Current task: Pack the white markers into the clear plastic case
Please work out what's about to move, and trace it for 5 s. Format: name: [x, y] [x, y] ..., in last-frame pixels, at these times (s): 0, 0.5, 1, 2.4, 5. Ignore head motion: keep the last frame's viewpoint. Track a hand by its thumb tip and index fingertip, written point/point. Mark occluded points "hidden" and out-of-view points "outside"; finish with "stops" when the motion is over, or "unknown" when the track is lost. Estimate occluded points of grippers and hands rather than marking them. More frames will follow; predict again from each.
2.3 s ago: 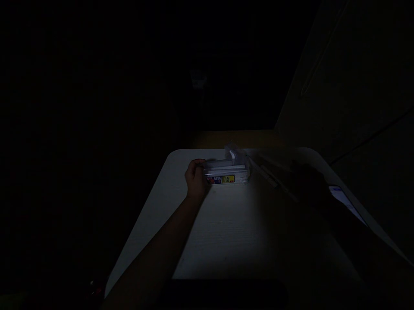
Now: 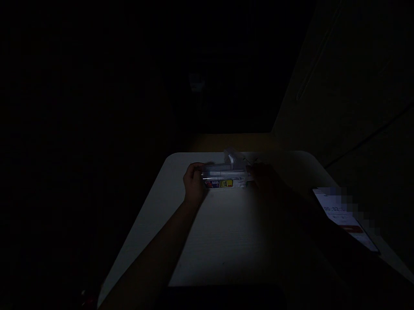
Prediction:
white marker: [230, 174] [277, 170] hidden hidden hidden
white marker: hidden hidden hidden [229, 171] [274, 163]
right hand: [251, 179]/[246, 168] [289, 176]/[290, 167] unknown

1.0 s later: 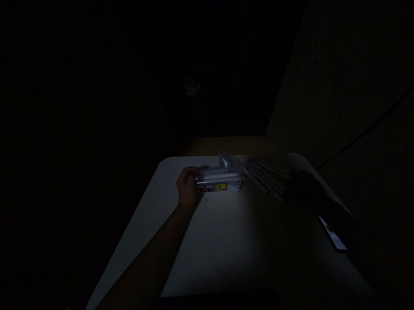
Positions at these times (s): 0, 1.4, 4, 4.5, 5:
white marker: hidden [222, 176] [267, 167] [270, 169] [270, 169]

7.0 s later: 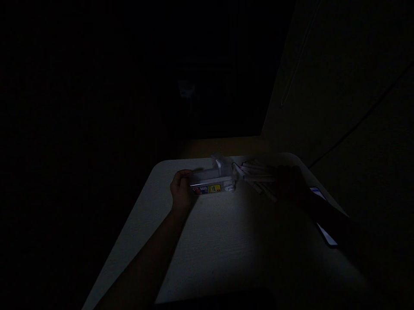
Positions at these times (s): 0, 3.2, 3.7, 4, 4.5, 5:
white marker: hidden [214, 181] [214, 181] [214, 181] [215, 181] [230, 180]

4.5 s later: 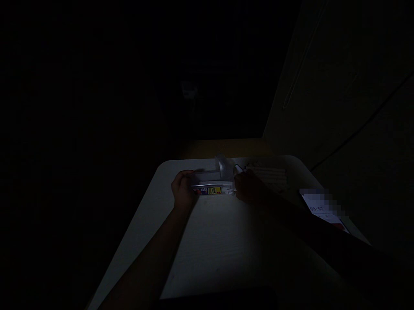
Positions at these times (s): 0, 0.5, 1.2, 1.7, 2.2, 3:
white marker: [215, 183] [230, 182] [265, 183] [264, 182] [263, 182] hidden
right hand: [235, 186]/[236, 184] [251, 180]/[249, 179] [285, 188]/[289, 174] [278, 186]/[282, 174] [274, 186]/[280, 173] [234, 192]/[232, 181]

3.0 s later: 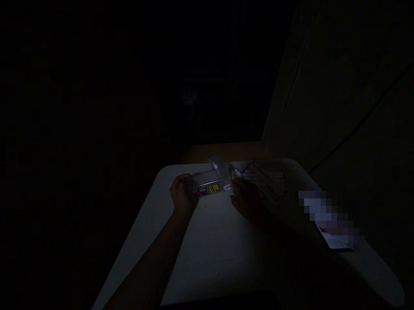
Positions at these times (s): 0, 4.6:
clear plastic marker case: [211, 183] [208, 169]
left hand: [187, 182]/[190, 177] [206, 181]/[194, 168]
right hand: [233, 195]/[230, 184] [272, 141]/[267, 141]

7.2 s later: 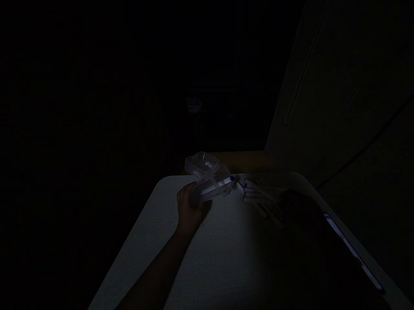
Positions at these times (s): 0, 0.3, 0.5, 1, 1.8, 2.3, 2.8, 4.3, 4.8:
white marker with red end: hidden [263, 181] [261, 180] [251, 176] [228, 190] [224, 190] [221, 191] [218, 193] [217, 195]
right hand: [280, 196]/[281, 195] [285, 183]/[282, 182] unknown

